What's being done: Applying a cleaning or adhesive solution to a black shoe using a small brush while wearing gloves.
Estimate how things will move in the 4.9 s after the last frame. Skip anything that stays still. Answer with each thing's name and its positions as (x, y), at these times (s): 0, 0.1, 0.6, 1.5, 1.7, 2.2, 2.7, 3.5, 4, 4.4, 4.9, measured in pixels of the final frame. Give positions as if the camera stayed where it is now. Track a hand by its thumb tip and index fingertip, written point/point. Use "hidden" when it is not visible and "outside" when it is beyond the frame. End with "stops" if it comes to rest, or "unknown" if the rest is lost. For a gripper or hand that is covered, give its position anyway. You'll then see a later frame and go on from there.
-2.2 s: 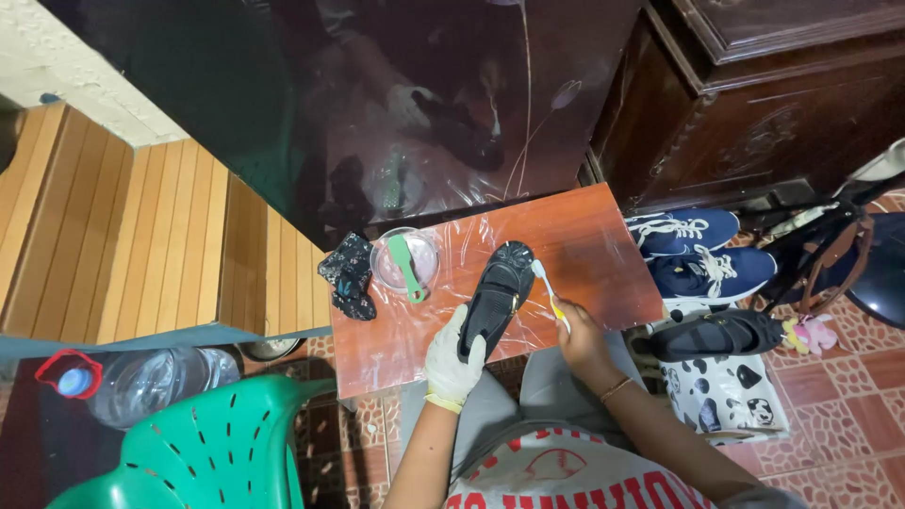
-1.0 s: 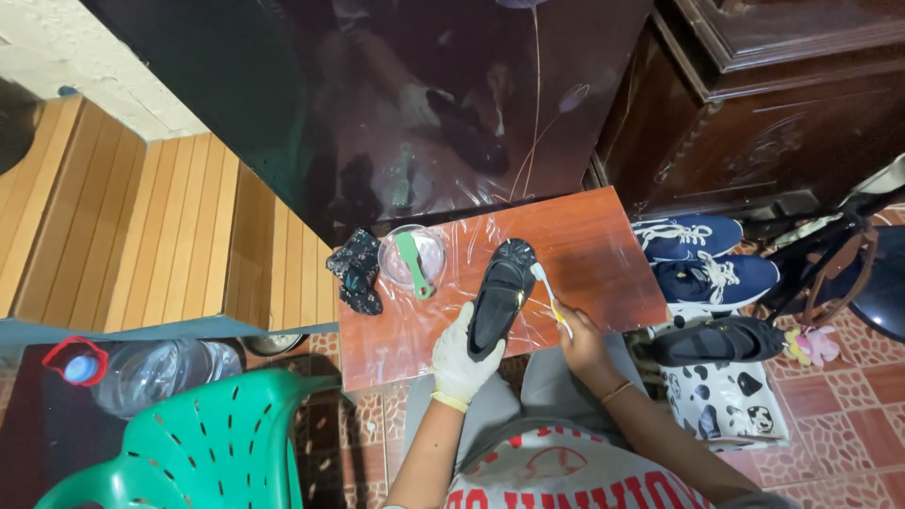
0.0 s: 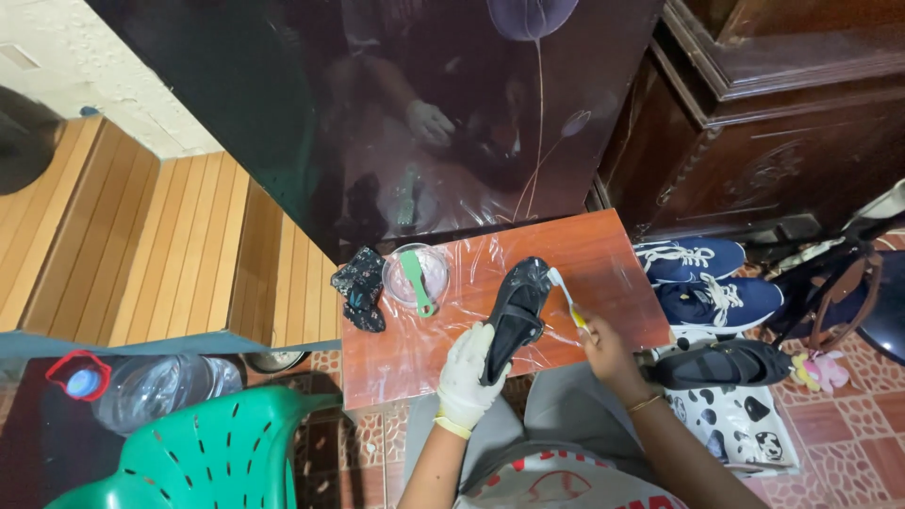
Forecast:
white and yellow toothbrush: (573, 307) (569, 309) (579, 292) (571, 299) (571, 301) (571, 290) (564, 311) (576, 299) (562, 312) stops
left hand: (506, 360)/(489, 325) (498, 360)/(493, 323) (487, 352)/(498, 327) (530, 306)/(512, 279) (532, 309)/(515, 280) (529, 311)/(513, 283) (530, 314)/(514, 284) (528, 315)/(513, 286) (527, 313)/(512, 284) (530, 318)/(512, 282) (531, 322)/(512, 285)
right hand: (575, 332)/(575, 314) (576, 333)/(579, 319) (599, 309)/(585, 299) (593, 317)/(582, 303) (591, 317)/(581, 302) (596, 311)/(580, 299) (586, 322)/(576, 313) (598, 311)/(588, 301) (582, 337)/(571, 321) (578, 343)/(565, 331) (578, 342)/(573, 336)

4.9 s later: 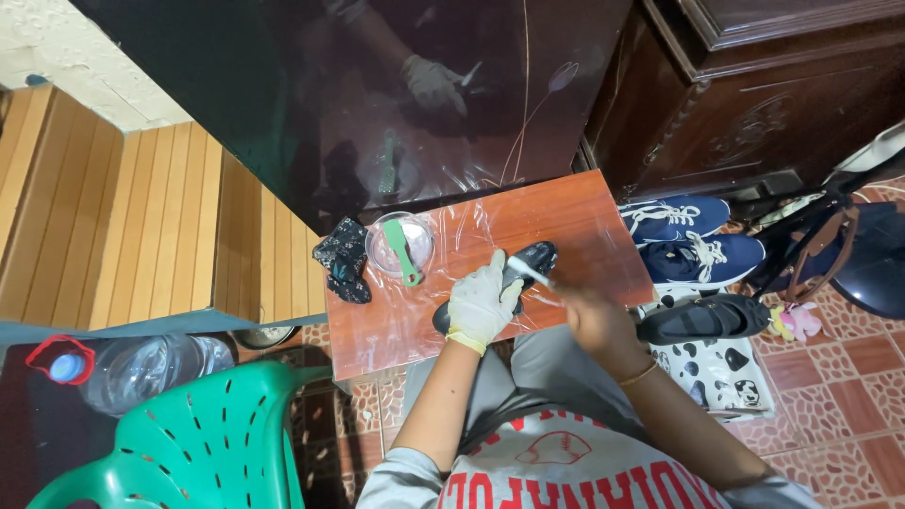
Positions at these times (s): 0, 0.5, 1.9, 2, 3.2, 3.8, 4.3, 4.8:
white and yellow toothbrush: (546, 281) (553, 277) (546, 275) (560, 260) (543, 249) stops
left hand: (516, 288)/(496, 252) (516, 287)/(496, 251) (518, 287)/(494, 248) (520, 287)/(495, 247) (532, 253)/(503, 221) (526, 259)/(496, 226) stops
right hand: (564, 305)/(558, 299) (559, 301)/(567, 297) (558, 301)/(565, 300) (573, 286)/(576, 277) (545, 263)/(531, 240) (539, 257)/(536, 252) (535, 263)/(530, 255) (534, 259)/(533, 260)

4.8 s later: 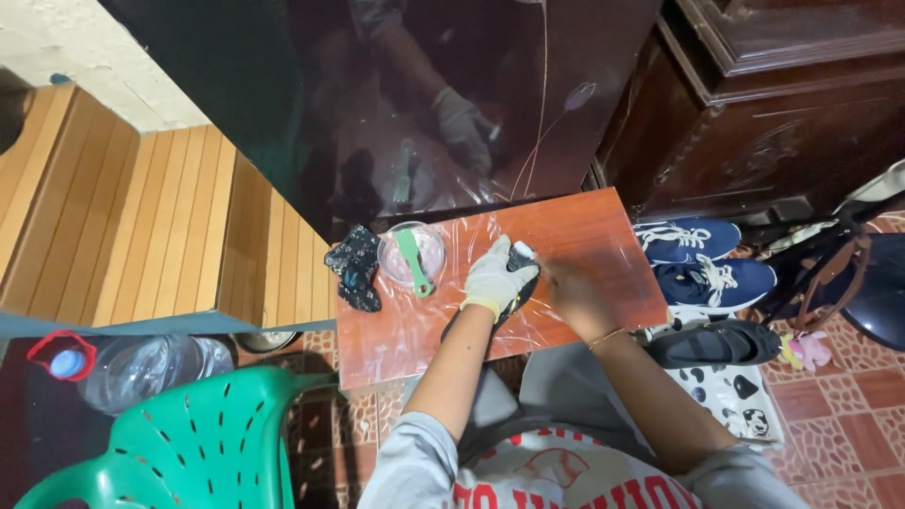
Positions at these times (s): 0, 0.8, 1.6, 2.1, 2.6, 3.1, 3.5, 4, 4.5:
white and yellow toothbrush: (547, 267) (558, 285) (557, 293) (560, 299) (564, 292) (563, 271) (548, 290) (544, 298) (562, 274)
left hand: (533, 272)/(504, 240) (538, 290)/(503, 243) (539, 283)/(502, 241) (537, 306)/(517, 278) (534, 290)/(518, 268) (528, 296)/(509, 275) (531, 287)/(508, 271) (532, 289)/(507, 273) (529, 290)/(506, 281)
right hand: (544, 276)/(542, 277) (555, 293)/(551, 280) (549, 303)/(553, 293) (555, 307)/(558, 297) (561, 307)/(552, 285) (570, 305)/(564, 291) (562, 319)/(551, 297) (562, 321)/(542, 300) (568, 301)/(556, 286)

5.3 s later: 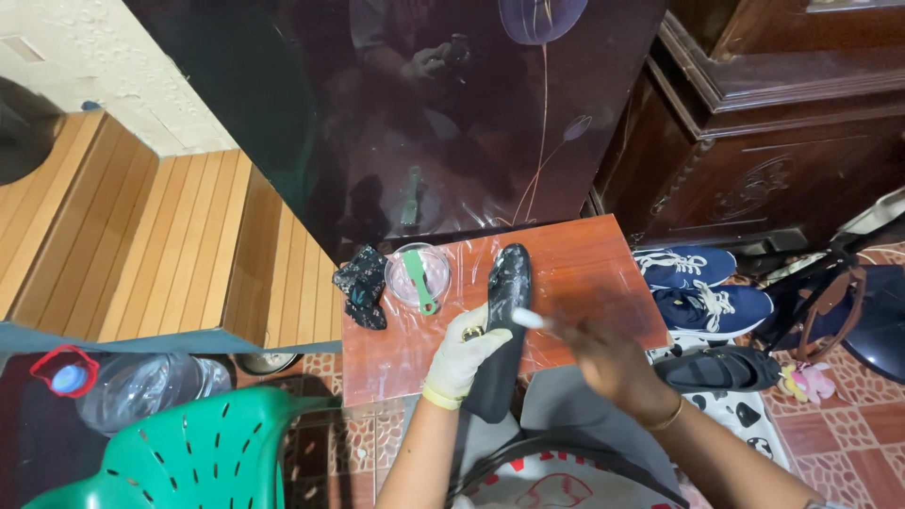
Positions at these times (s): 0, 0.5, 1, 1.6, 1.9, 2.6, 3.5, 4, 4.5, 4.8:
black strap shoe: (501, 329) (509, 347) (520, 327) (543, 307) (549, 307) (514, 273) (464, 284) (462, 287) (483, 280) (514, 284)
white and yellow toothbrush: (556, 328) (559, 326) (600, 276) (608, 323) (578, 336) (567, 339) (547, 344) (545, 336) (551, 336) (540, 376)
left hand: (517, 334)/(513, 313) (527, 359)/(526, 335) (545, 367)/(541, 347) (582, 377)/(559, 323) (556, 332)/(554, 310) (532, 339)/(534, 317) (524, 337)/(522, 328) (525, 336)/(519, 325) (511, 333)/(515, 319) (488, 328)/(499, 303)
right hand: (573, 341)/(551, 332) (583, 349)/(559, 335) (604, 304)/(605, 265) (576, 363)/(595, 327) (553, 373)/(577, 335) (575, 348)/(570, 345) (552, 348)/(552, 342) (549, 341)/(550, 335) (553, 342)/(551, 342) (548, 381)/(541, 372)

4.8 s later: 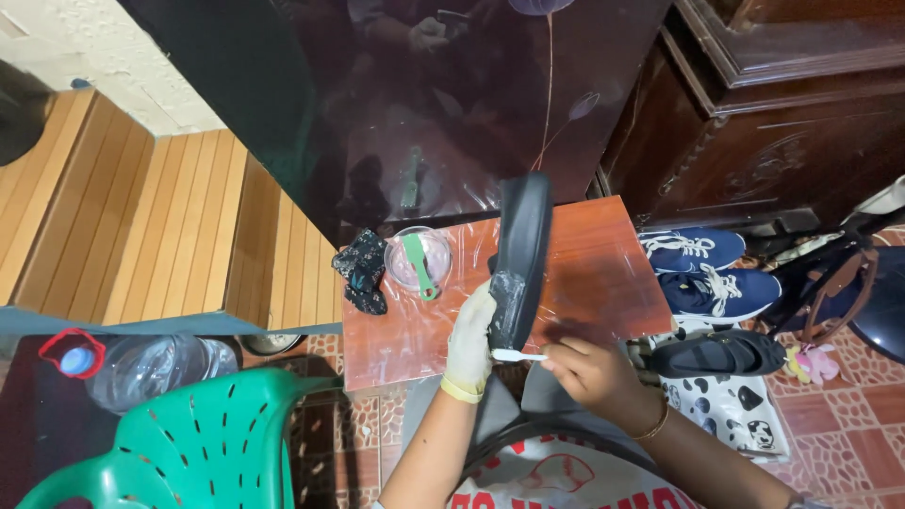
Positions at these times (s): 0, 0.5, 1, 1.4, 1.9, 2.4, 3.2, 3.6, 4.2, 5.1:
black strap shoe: (518, 264) (517, 271) (524, 266) (534, 274) (526, 282) (541, 289) (519, 273) (536, 280) (532, 283) (539, 277)
white and yellow toothbrush: (543, 358) (557, 323) (556, 323) (561, 303) (548, 266) (476, 248) (555, 314) (573, 290) (567, 317) (562, 316)
left hand: (491, 309)/(502, 283) (501, 300)/(501, 283) (508, 314)/(506, 293) (516, 325)/(514, 306) (511, 317)/(509, 301) (524, 324)/(530, 313) (513, 312)/(511, 296) (520, 332)/(519, 310) (511, 332)/(513, 319) (529, 352)/(522, 317)
right hand: (552, 363)/(544, 353) (564, 336)/(558, 329) (567, 326)/(561, 318) (571, 320)/(564, 314) (554, 278)/(553, 270) (475, 250)/(459, 243) (552, 321)/(536, 298) (583, 308)/(561, 296) (573, 322)/(544, 307) (577, 316)/(556, 294)

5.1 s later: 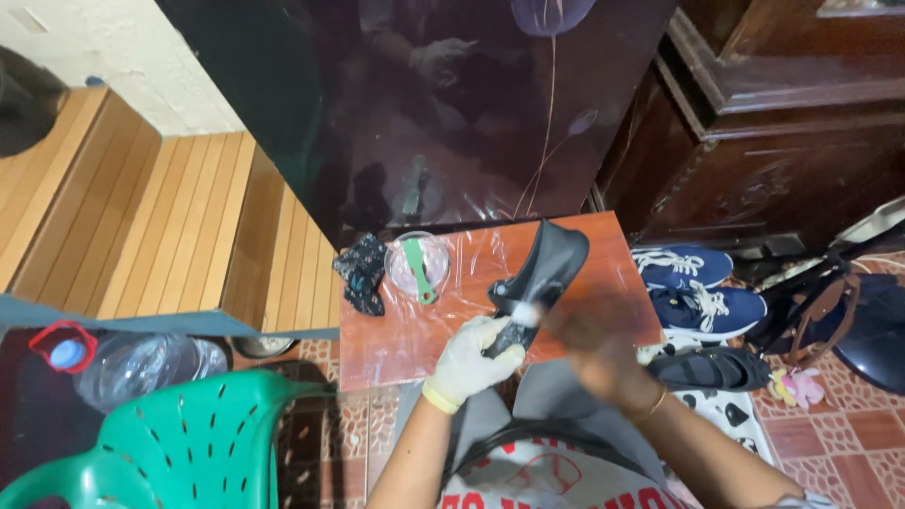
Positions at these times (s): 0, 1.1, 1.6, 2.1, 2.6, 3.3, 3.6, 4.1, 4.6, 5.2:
black strap shoe: (536, 287) (533, 300) (529, 302) (523, 305) (520, 303) (516, 301) (516, 298) (516, 309) (523, 320) (528, 340)
white and yellow toothbrush: (557, 324) (593, 281) (566, 313) (580, 293) (578, 307) (550, 339) (570, 314) (582, 296) (570, 313) (569, 314)
left hand: (525, 359)/(518, 325) (513, 369)/(517, 341) (508, 373)/(512, 348) (504, 371)/(505, 344) (493, 377)/(498, 350) (504, 369)/(496, 353) (505, 366)/(496, 347) (516, 369)/(507, 343) (520, 362)/(509, 341) (563, 315)/(562, 297)
right hand: (572, 325)/(552, 302) (598, 321)/(576, 271) (565, 324)/(548, 287) (582, 313)/(565, 278) (579, 319)/(562, 289) (560, 336)/(534, 317) (572, 326)/(547, 302) (584, 311)/(577, 302) (571, 321)/(560, 305) (571, 323)/(559, 303)

